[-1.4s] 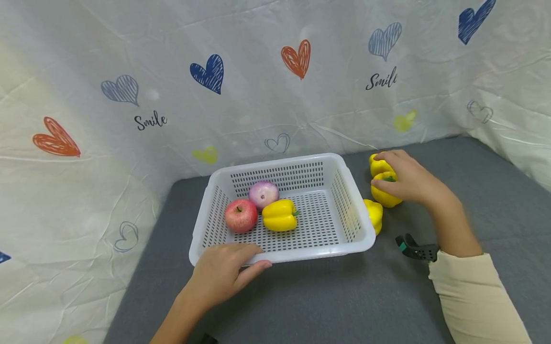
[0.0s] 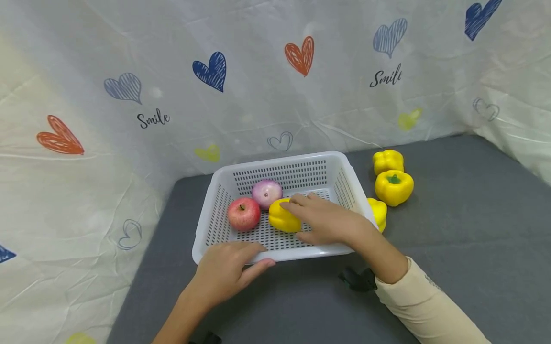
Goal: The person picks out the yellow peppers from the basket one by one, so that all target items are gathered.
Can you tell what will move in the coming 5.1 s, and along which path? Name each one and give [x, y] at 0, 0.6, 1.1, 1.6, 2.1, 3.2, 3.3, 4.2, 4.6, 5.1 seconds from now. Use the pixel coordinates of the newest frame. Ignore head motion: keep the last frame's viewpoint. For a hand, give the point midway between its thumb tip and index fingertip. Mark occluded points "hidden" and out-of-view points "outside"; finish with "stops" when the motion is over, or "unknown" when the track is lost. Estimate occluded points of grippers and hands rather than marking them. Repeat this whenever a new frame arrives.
yellow bell pepper: [286, 216] [289, 223] [294, 232] [301, 227] [312, 228] [310, 229] [311, 228] [318, 223] [323, 220] [331, 217]
right hand: [288, 224] [286, 227] [291, 236] [295, 227] [301, 231] [300, 234] [300, 233] [309, 225] [314, 221] [323, 218]

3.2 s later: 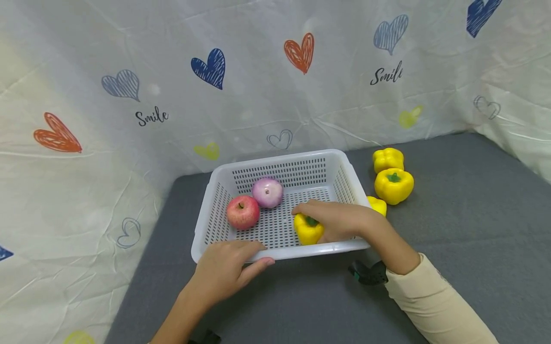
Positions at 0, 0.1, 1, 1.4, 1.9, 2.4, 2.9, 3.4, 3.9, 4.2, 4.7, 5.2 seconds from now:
yellow bell pepper: [309, 227] [310, 226] [317, 222] [323, 219] [331, 215] [338, 212] [346, 208] [358, 203] [375, 195] [387, 189] [404, 185] [423, 193]
right hand: [299, 233] [299, 232] [308, 223] [314, 220] [322, 217] [330, 214] [337, 211] [347, 206] [363, 199] [377, 195] [392, 187] [413, 193]

